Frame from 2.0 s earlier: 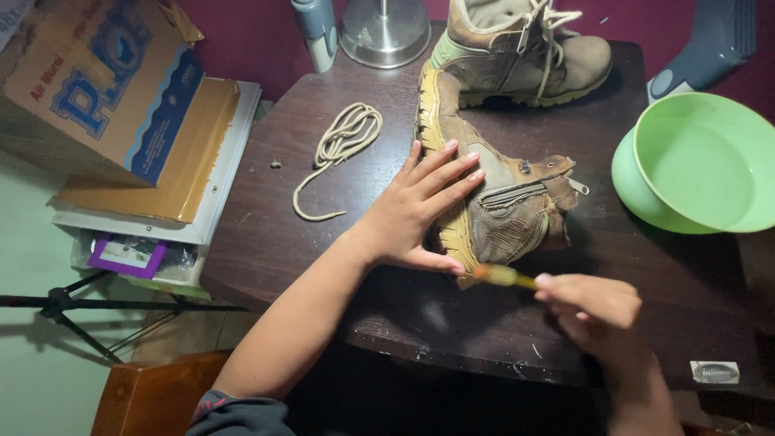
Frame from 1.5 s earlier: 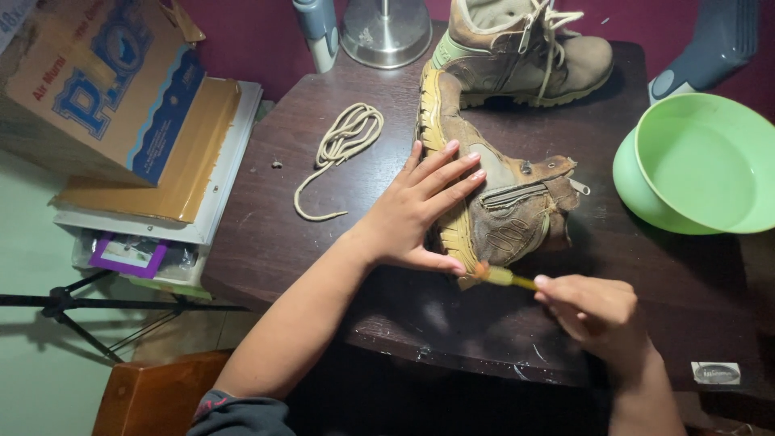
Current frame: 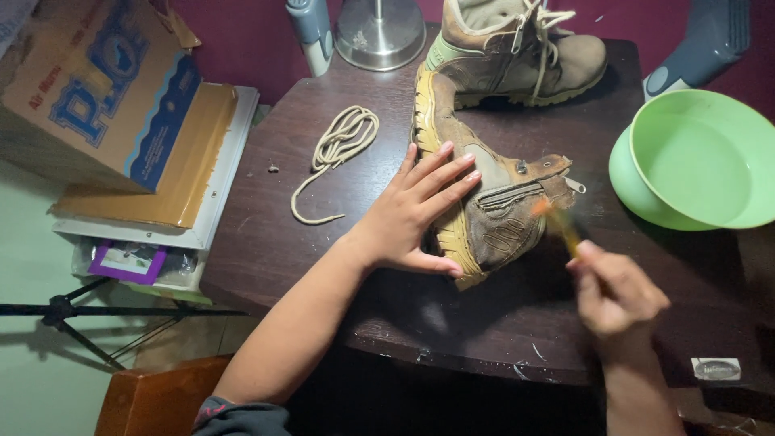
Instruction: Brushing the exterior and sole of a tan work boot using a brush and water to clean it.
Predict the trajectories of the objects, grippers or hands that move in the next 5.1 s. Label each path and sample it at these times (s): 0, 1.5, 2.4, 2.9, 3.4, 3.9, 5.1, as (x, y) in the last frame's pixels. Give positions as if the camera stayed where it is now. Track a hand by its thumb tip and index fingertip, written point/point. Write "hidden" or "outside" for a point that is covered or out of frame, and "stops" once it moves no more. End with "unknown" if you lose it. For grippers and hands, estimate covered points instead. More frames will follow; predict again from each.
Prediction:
yellow toothbrush: (567, 234) (559, 219) (527, 251) (559, 209) (571, 203) (558, 236) (586, 228)
right hand: (575, 264)/(577, 254) (576, 247)/(576, 234) (550, 286)/(547, 264) (580, 240)/(576, 221) (584, 234)/(581, 213) (575, 263)/(568, 241) (614, 261)/(611, 242)

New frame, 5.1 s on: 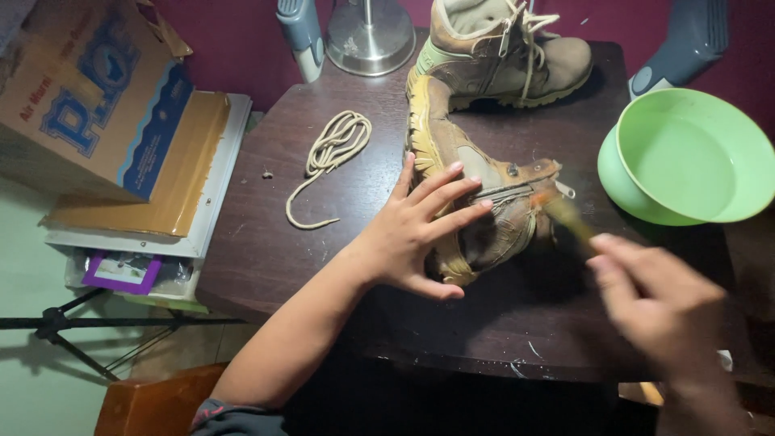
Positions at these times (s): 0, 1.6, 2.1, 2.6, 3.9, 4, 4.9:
unlaced tan work boot: (477, 184) (460, 195) (457, 192) (467, 190) (473, 200) stops
yellow toothbrush: (578, 226) hidden (501, 180) (506, 268) (535, 103) (527, 118) (535, 126)
left hand: (461, 296)/(489, 207) (437, 258)/(423, 132) (420, 275)/(421, 137) (423, 276)/(426, 138) (427, 243)/(433, 141) stops

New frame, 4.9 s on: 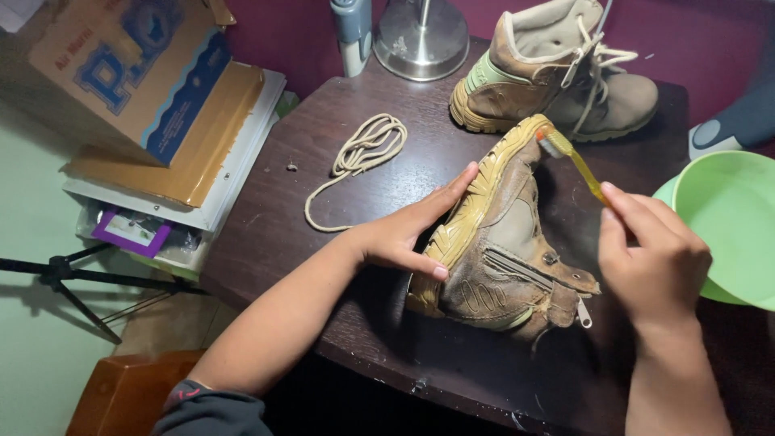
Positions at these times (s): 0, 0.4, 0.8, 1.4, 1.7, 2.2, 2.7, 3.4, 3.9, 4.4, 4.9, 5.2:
yellow toothbrush: (584, 171) (536, 243) (549, 209) (552, 231) (561, 247) (567, 258) (561, 277) (588, 180) (558, 235) (559, 254) (559, 196) (569, 193)
right hand: (618, 207)/(607, 187) (594, 266)/(569, 252) (592, 241)/(573, 221) (598, 268)/(581, 245) (611, 277)/(590, 260) (623, 291)/(602, 269) (622, 297)/(599, 280) (642, 220)/(618, 200) (602, 262)/(577, 251) (600, 276)/(578, 267) (598, 237)/(577, 211) (612, 232)/(595, 208)

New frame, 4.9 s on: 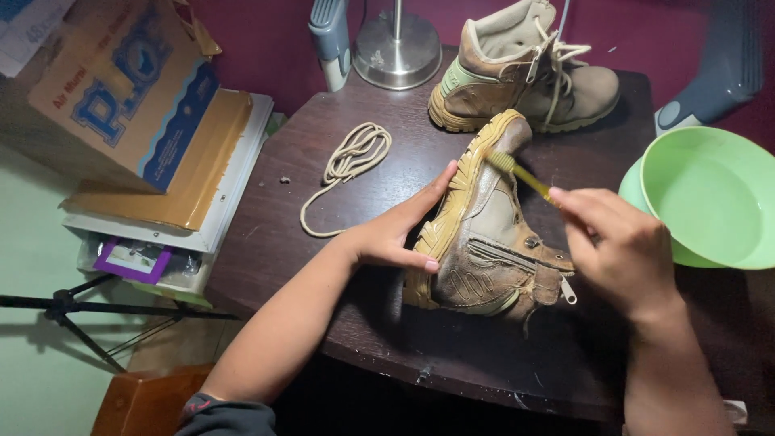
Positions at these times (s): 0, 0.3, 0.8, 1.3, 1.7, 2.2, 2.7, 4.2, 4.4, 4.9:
yellow toothbrush: (533, 183) (541, 179) (526, 241) (494, 249) (508, 217) (522, 215) (512, 245) (519, 309) (519, 314) (514, 327)
right hand: (572, 217)/(550, 194) (584, 211)/(565, 190) (564, 263)/(545, 249) (544, 262)/(525, 257) (549, 246)/(535, 227) (559, 239)/(541, 224) (559, 266)/(539, 255) (605, 328)/(558, 312) (594, 325)/(556, 315) (581, 349)/(543, 326)

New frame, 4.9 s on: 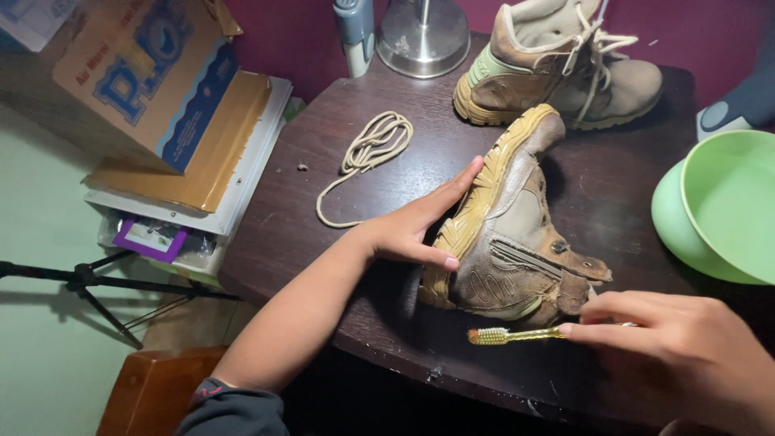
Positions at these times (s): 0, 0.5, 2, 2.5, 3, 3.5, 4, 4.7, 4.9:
yellow toothbrush: (533, 334) (537, 324) (531, 304) (531, 289) (530, 296) (539, 311) (573, 237) (581, 171) (544, 228)
right hand: (604, 362)/(565, 336) (602, 383)/(571, 328) (593, 326)/(567, 310) (594, 311)/(567, 296) (602, 316)/(566, 301) (608, 327)/(572, 316) (617, 265)/(602, 246) (613, 215)/(600, 189) (591, 265)/(570, 235)

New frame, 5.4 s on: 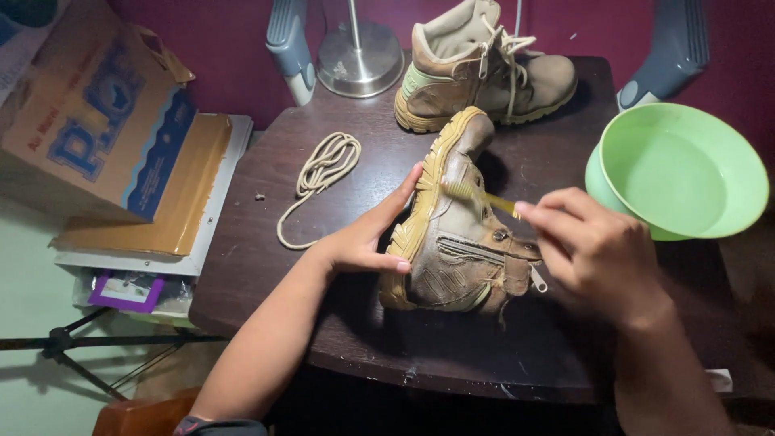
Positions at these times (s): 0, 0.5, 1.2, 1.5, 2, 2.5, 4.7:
unlaced tan work boot: (457, 223) (455, 223) (445, 227) (443, 239) (438, 225) (438, 195) (455, 187)
yellow toothbrush: (495, 202) (520, 191) (507, 214) (495, 254) (504, 211) (500, 187) (714, 167)
left hand: (410, 271)/(417, 170) (398, 304)/(421, 189) (382, 282)/(412, 194) (368, 273)/(407, 196) (354, 249)/(401, 195) (362, 233)/(399, 169) (445, 261)/(410, 161)
right hand: (541, 230)/(517, 210) (561, 219)/(543, 200) (555, 241)/(527, 219) (542, 272)/(512, 258) (537, 237)/(515, 213) (531, 218)/(515, 197) (751, 187)/(733, 176)

